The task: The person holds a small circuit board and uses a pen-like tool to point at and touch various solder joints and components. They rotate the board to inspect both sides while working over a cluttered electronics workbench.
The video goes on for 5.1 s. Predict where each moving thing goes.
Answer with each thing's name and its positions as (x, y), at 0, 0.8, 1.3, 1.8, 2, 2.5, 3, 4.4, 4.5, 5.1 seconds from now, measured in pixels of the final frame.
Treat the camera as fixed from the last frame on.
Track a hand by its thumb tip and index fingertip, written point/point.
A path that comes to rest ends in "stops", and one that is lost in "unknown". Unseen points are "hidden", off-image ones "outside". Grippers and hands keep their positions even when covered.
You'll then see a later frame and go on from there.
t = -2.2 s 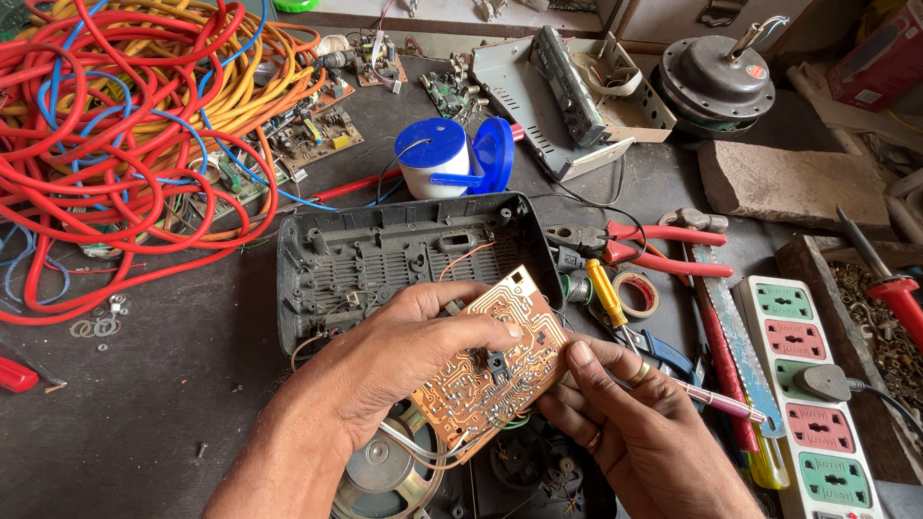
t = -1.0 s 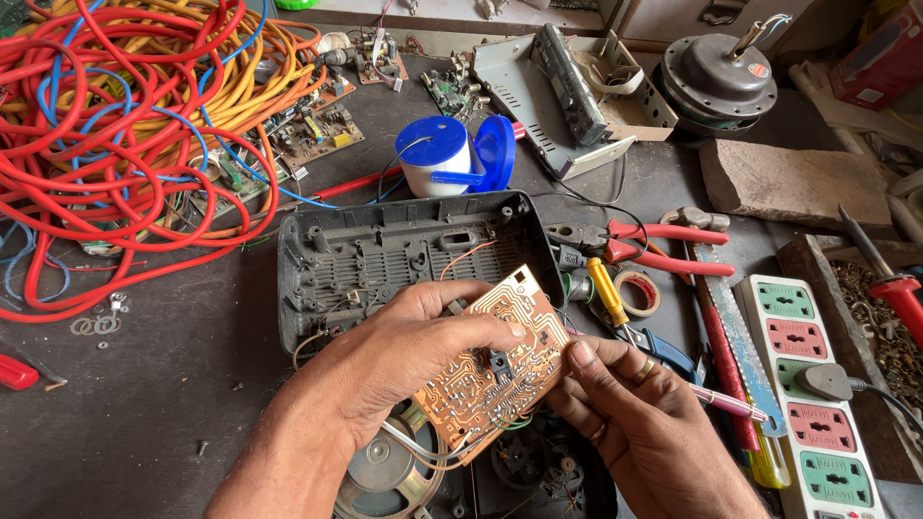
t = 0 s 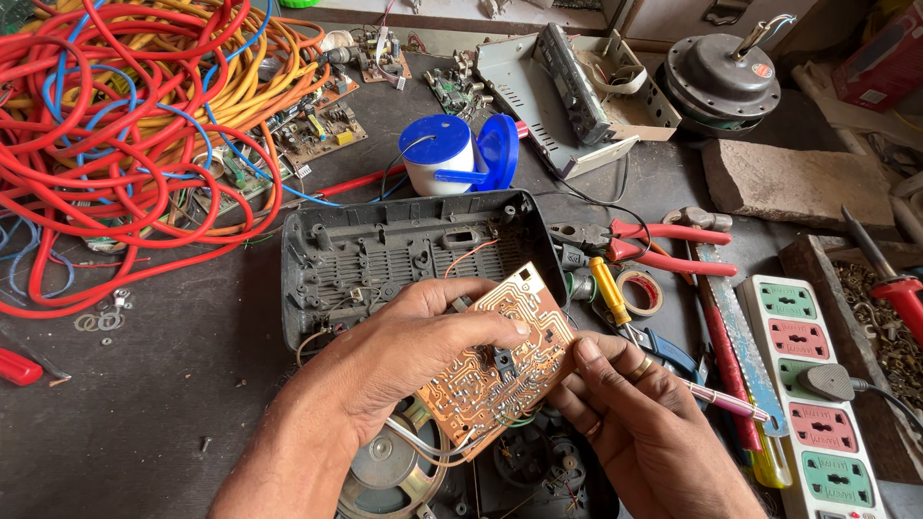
left hand: (515, 330)/(527, 312) (521, 327)/(522, 313) (518, 330)/(532, 315) (520, 331)/(536, 317) (519, 331)/(529, 316) (525, 325)/(522, 306) (529, 304)/(544, 315) stops
right hand: (596, 348)/(571, 346) (599, 352)/(574, 346) (598, 352)/(574, 347) (600, 353)/(574, 346) (600, 353)/(572, 349) (542, 392)/(564, 365) (502, 386)/(528, 379) stops

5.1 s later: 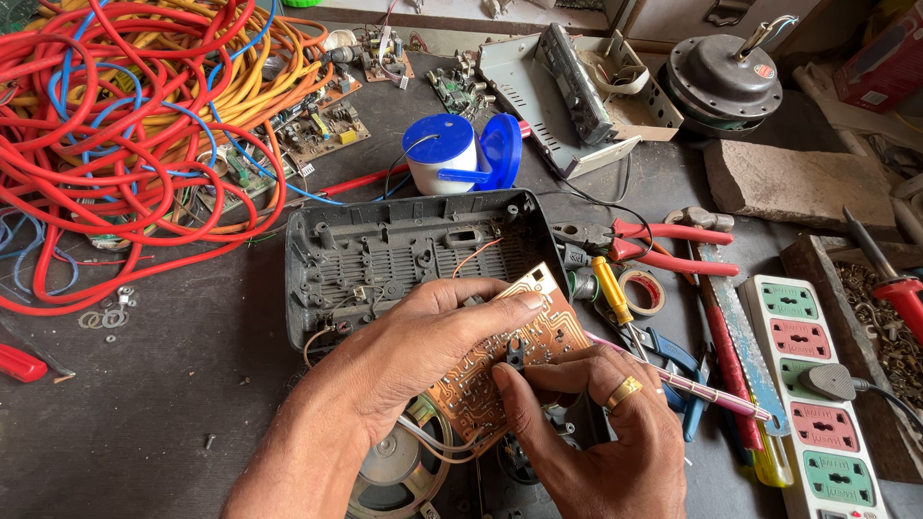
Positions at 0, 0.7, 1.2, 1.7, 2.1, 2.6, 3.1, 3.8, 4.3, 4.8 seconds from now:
left hand: (533, 300)/(553, 315) (537, 301)/(557, 315) (537, 302)/(561, 318) (535, 307)/(562, 324) (530, 305)/(553, 323) (531, 302)/(555, 319) (536, 305)/(553, 319) (535, 305)/(553, 317) (543, 298)/(552, 300) (528, 302)/(533, 311)
right hand: (503, 386)/(533, 379) (506, 383)/(534, 369) (504, 383)/(536, 373) (505, 383)/(536, 373) (494, 385)/(530, 347) (503, 392)/(529, 348) (510, 385)/(536, 372) (506, 385)/(535, 371) (560, 346)/(599, 308) (556, 340)/(561, 317)

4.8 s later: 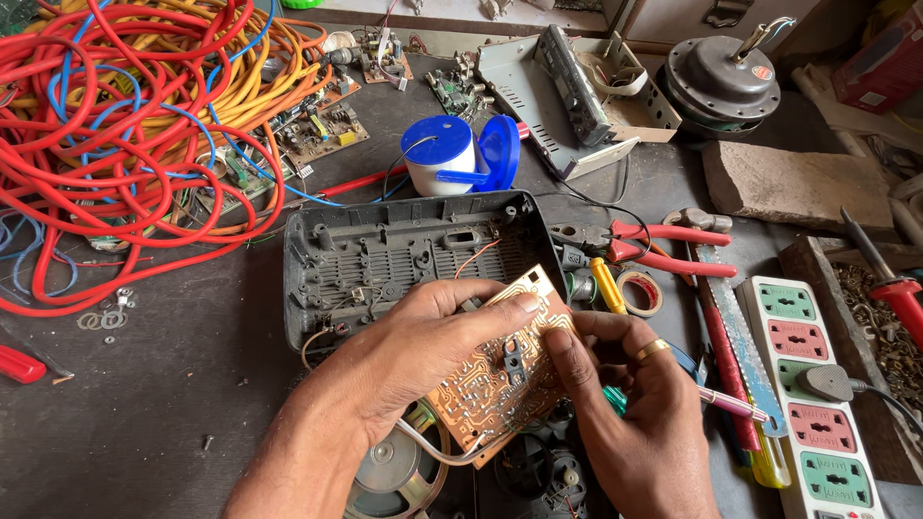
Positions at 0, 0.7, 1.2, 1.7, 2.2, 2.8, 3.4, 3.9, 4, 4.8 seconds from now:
left hand: (528, 303)/(533, 313) (518, 314)/(537, 322) (514, 317)/(539, 305) (515, 314)/(540, 308) (514, 317)/(535, 307) (513, 342)/(525, 312) (517, 346)/(544, 319) (516, 331)/(530, 316) (521, 323)/(535, 321) (517, 322)/(508, 305)
right hand: (556, 341)/(561, 318) (554, 360)/(563, 327) (563, 351)/(570, 329) (559, 352)/(571, 326) (560, 352)/(569, 325) (570, 347)/(561, 329) (568, 348)/(570, 334) (563, 347)/(545, 326) stops

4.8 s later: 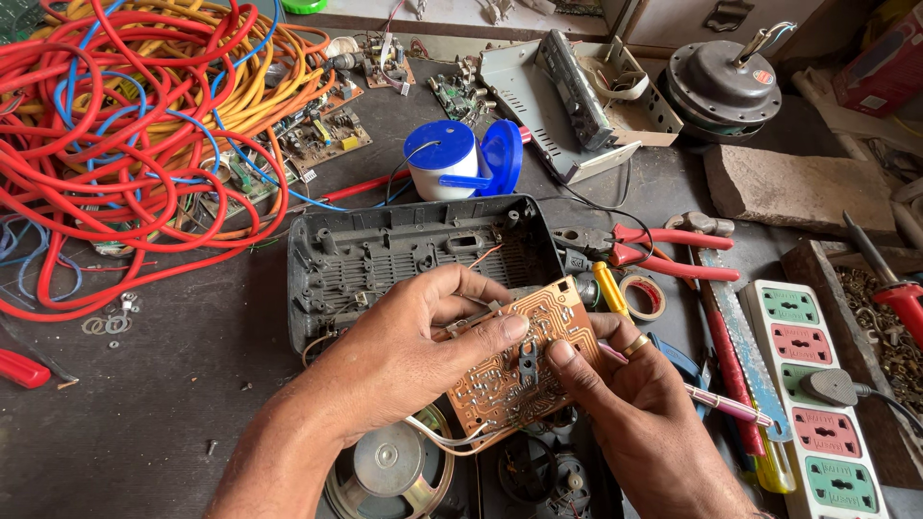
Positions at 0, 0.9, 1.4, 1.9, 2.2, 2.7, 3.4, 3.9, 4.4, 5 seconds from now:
copper-brown circuit board: (518, 362) (529, 352) (526, 353) (537, 346) (543, 338) stops
left hand: (517, 327)/(508, 309) (517, 339)/(509, 300) (519, 344)/(518, 296) (532, 356)/(501, 260) (515, 341)/(503, 311) (501, 324)/(506, 291) (457, 304)/(484, 282) (469, 306)/(492, 279) (469, 310)/(489, 279) (466, 310)/(483, 282)
right hand: (563, 350)/(548, 331) (578, 352)/(571, 324) (575, 347)/(567, 322) (589, 341)/(577, 317) (598, 336)/(586, 313) (603, 337)/(590, 311) (598, 336)/(589, 311) (596, 341)/(592, 314) (595, 335)/(591, 309) (598, 329)/(588, 309)

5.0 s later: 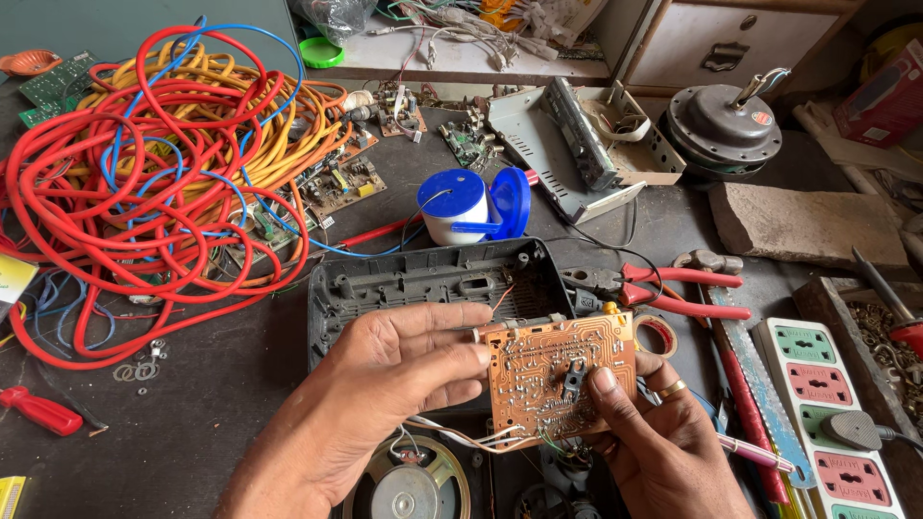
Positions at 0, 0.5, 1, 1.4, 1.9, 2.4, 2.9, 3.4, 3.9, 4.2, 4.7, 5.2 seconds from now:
left hand: (479, 354)/(495, 325) (471, 347)/(473, 300) (464, 343)/(467, 294) (468, 322)/(481, 336) (522, 379)/(527, 358) (484, 328)/(527, 344) (473, 312)/(509, 334) (517, 376)/(532, 347) (518, 374)/(534, 349) (522, 372)/(528, 336) (522, 364)/(527, 344) (521, 351)/(529, 336)

